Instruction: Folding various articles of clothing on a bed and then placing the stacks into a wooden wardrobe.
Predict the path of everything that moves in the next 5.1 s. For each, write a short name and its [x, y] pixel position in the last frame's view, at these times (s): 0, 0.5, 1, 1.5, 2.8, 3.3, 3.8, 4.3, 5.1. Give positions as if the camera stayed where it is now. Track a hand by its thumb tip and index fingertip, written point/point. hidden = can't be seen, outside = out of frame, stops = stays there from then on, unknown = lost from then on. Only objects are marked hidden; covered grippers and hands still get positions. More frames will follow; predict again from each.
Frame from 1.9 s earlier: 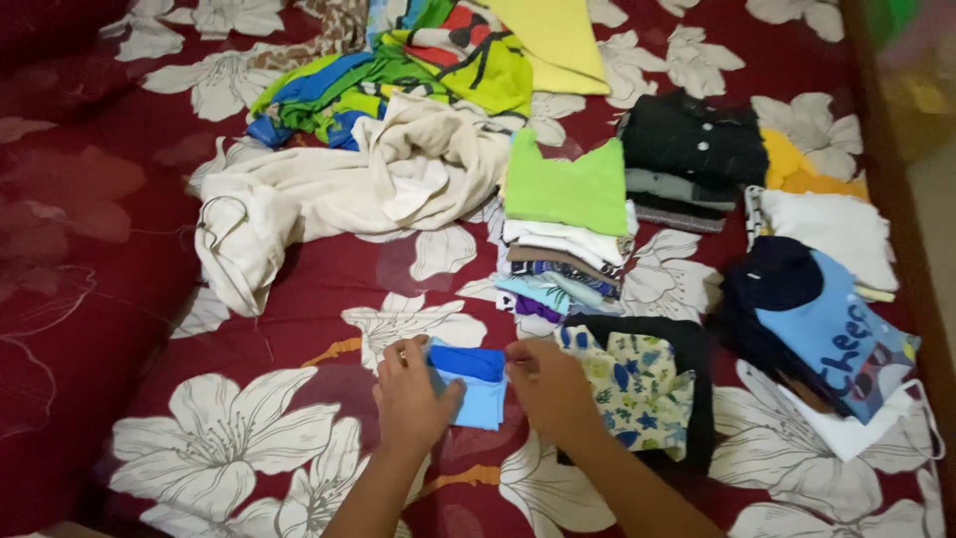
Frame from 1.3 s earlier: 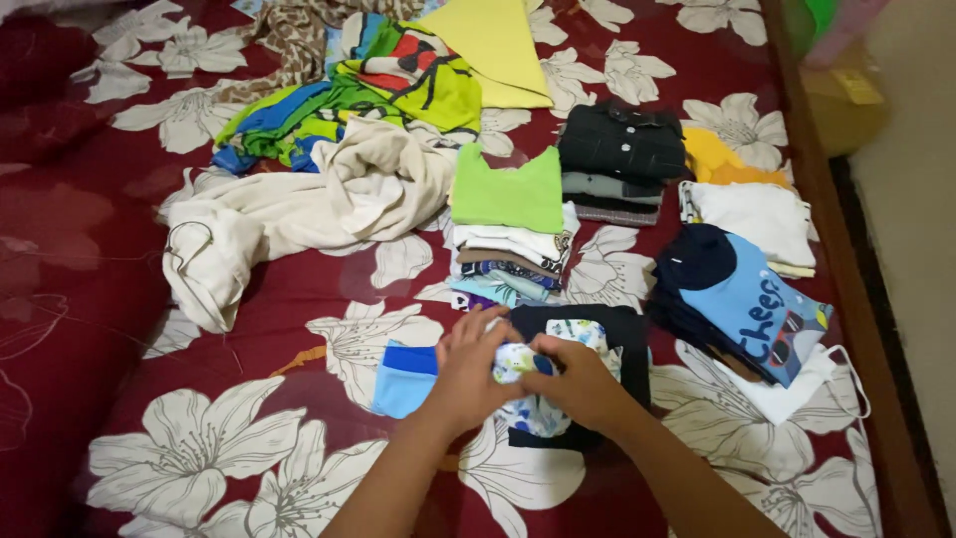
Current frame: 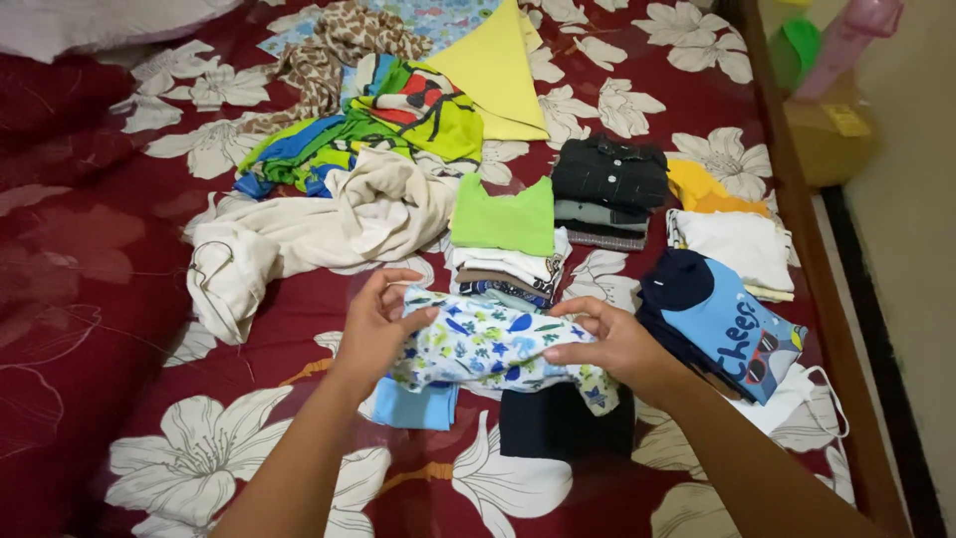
white garment with blue and green sea print: [490, 344] [358, 301] [274, 312] [321, 388] [339, 390] [335, 393] [337, 391] [338, 418] [297, 426]
left hand: [437, 315]/[420, 283] [273, 278]/[256, 236] [182, 347]/[175, 303] [295, 445]/[264, 457] [279, 444]/[258, 412] [266, 416]/[252, 396] [274, 369]/[269, 368] [270, 429]/[266, 441] [283, 460]/[268, 454]
right hand: [553, 356]/[552, 320] [452, 280]/[451, 264] [389, 314]/[387, 289] [379, 405]/[374, 384] [410, 393]/[401, 390] [391, 378]/[389, 361] [370, 335]/[367, 328] [393, 369]/[406, 361] [312, 377]/[321, 359]

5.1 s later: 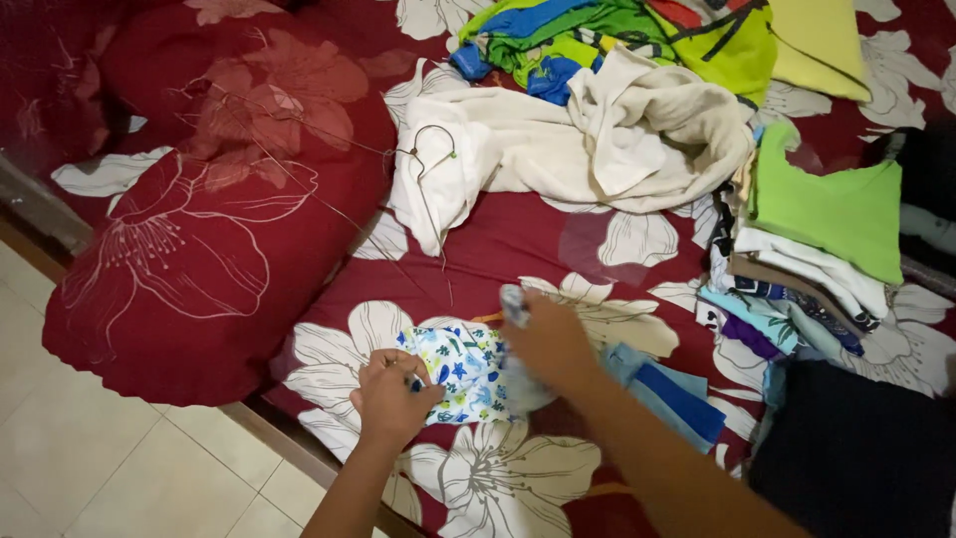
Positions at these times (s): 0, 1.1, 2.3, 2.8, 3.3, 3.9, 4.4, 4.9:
white garment with blue and green sea print: [466, 371] [612, 399] [896, 486] [923, 497] outside outside outside outside
small folded two-tone blue cloth: [668, 398] [717, 490] hidden hidden hidden hidden hidden hidden
left hand: [443, 399]/[429, 387] [565, 360]/[562, 336] [887, 483]/[847, 452] [864, 447]/[814, 435] outside outside outside outside
right hand: [505, 329]/[514, 308] [627, 378]/[619, 349] [919, 484]/[865, 446] outside outside outside outside outside

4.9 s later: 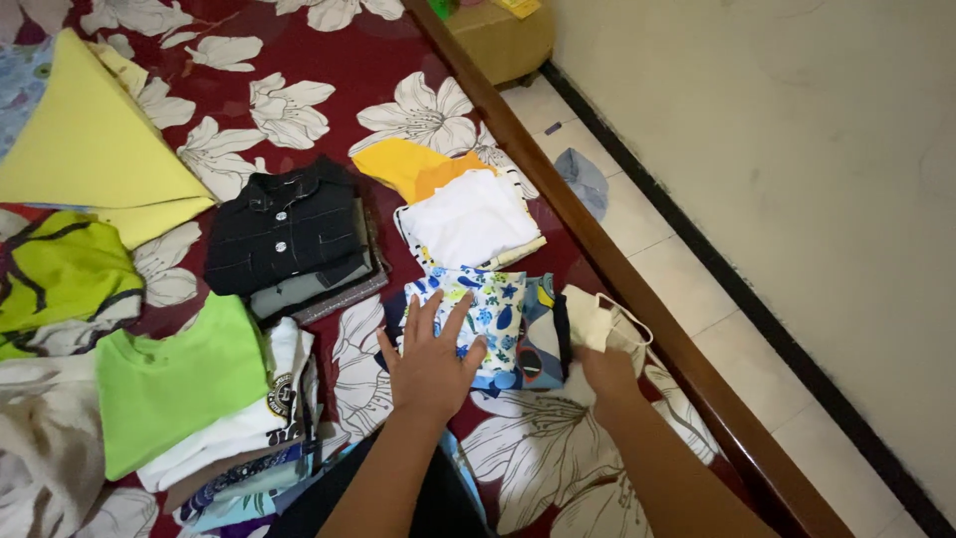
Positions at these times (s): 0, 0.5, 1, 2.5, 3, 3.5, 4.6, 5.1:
white garment with blue and green sea print: [475, 318] [475, 318] [475, 318] [492, 305] [513, 247] outside hidden hidden
clothes stack with blue 'Cheep' shirt: [530, 336] [530, 336] [530, 336] [522, 324] [601, 338] hidden hidden hidden
small white cloth with strings: [602, 329] [583, 229] [470, 328] [456, 318] [516, 308] outside hidden hidden
left hand: [483, 344]/[467, 294] [486, 346]/[471, 301] [489, 366]/[464, 315] [471, 336]/[457, 293] [528, 342]/[525, 285] outside unknown
right hand: [578, 347]/[577, 358] [604, 215]/[590, 214] [506, 300]/[485, 283] [535, 316]/[519, 318] [613, 318]/[571, 317] outside unknown

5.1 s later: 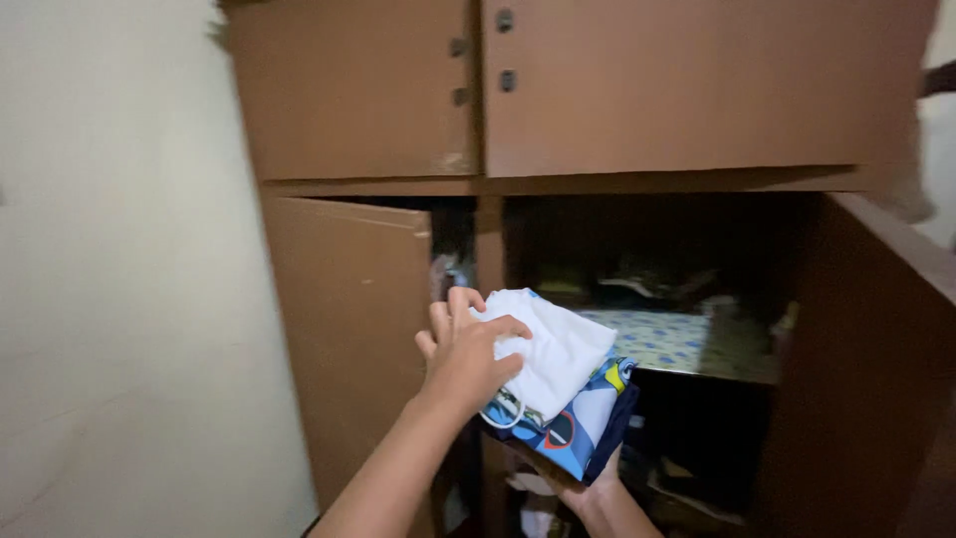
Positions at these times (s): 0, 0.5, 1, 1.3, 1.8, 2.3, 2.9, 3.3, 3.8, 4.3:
white garment with blue and green sea print: [526, 417] [724, 434] [692, 359] [680, 328] [670, 339] [674, 337] [665, 334] [677, 328] [676, 358] [672, 360]
clothes stack with blue 'Cheep' shirt: [575, 418] [805, 465] [852, 441] [775, 405] [728, 396] [709, 394] [684, 380] [680, 376] [688, 388] [685, 386]
small white cloth with strings: [545, 347] [785, 385] [842, 371] [754, 347] [721, 354] [711, 353] [702, 347] [705, 344] [717, 351] [712, 355]
left hand: [515, 370]/[527, 339] [732, 384]/[748, 369] [828, 385]/[797, 361] [764, 392]/[718, 351] [712, 433]/[700, 364] [686, 428]/[699, 364] [663, 415]/[674, 350] [666, 413]/[684, 355] [675, 428]/[686, 379] [651, 428]/[656, 384]
right hand: [603, 454]/[550, 436] [855, 463]/[779, 431] [883, 455]/[812, 413] [778, 420]/[734, 387] [749, 425]/[710, 393] [748, 393]/[704, 394] [665, 421]/[680, 367] [686, 409]/[678, 366] [706, 399]/[698, 369] [699, 413]/[695, 365]

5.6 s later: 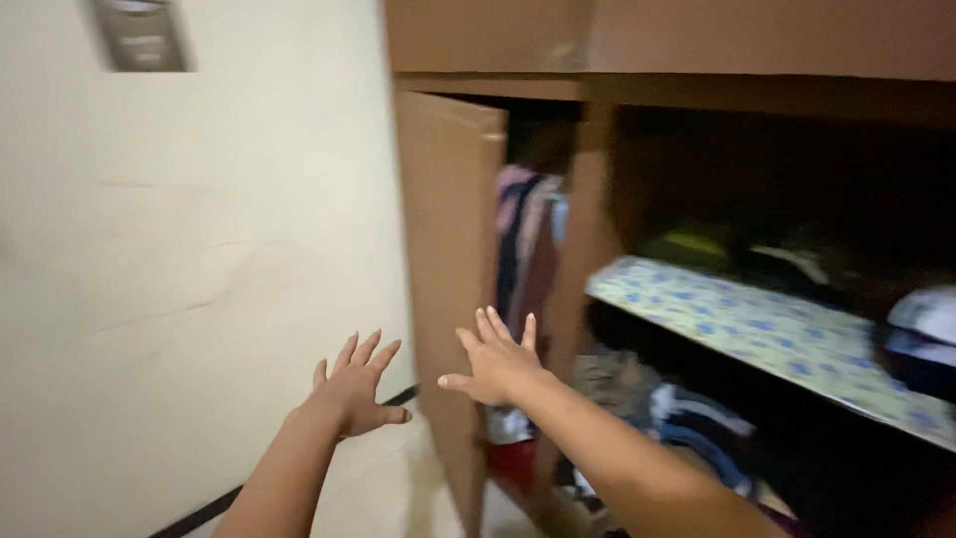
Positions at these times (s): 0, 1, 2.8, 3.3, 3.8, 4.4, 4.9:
left hand: [405, 428]/[397, 345] outside unknown
right hand: [443, 386]/[463, 329] outside unknown

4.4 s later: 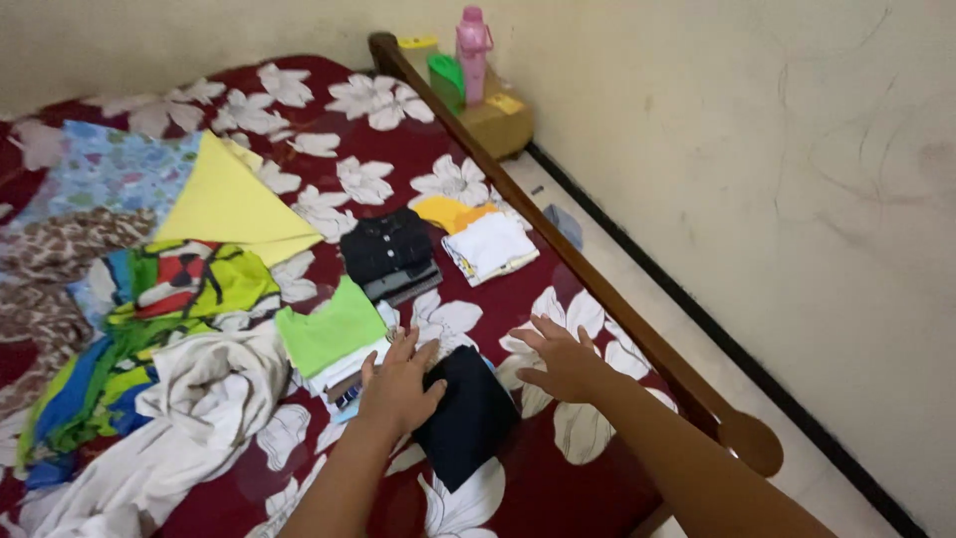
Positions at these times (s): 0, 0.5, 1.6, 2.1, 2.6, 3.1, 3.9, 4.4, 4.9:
folded clothes stack with plain black top: [463, 414] [460, 395] [536, 360] outside hidden hidden hidden hidden hidden
left hand: [443, 387]/[433, 341] [436, 425]/[413, 388] [490, 352]/[505, 370] [888, 419]/[840, 413] outside unknown
right hand: [520, 379]/[513, 334] [495, 411]/[500, 367] [559, 361]/[544, 361] outside/[955, 454] unknown

